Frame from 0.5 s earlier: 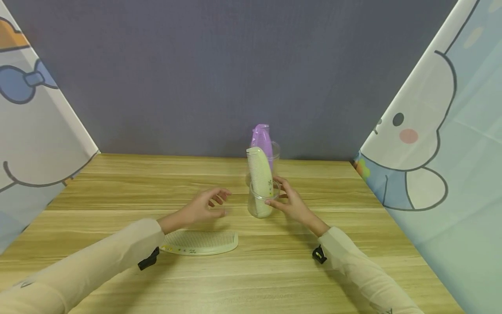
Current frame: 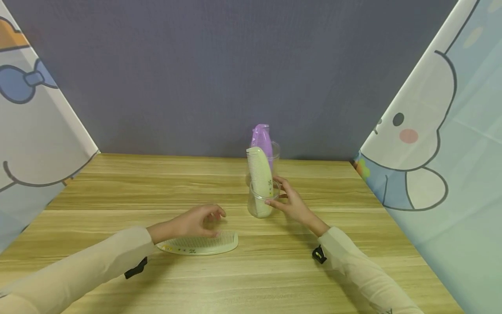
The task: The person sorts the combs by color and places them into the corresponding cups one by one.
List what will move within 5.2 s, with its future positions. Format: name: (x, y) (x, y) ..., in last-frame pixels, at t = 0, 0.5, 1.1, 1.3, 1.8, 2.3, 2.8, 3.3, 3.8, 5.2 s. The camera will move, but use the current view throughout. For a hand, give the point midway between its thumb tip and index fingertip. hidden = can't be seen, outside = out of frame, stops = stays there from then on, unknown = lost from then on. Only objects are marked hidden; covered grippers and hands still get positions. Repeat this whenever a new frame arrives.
pale green comb: (198, 244) (198, 244) (198, 245) (198, 245) (197, 242) (195, 236) (198, 220) (207, 201) (216, 181) (250, 152)
left hand: (220, 230) (217, 244) (218, 248) (218, 248) (217, 241) (217, 228) (218, 208) (218, 183) (217, 160) (237, 131)

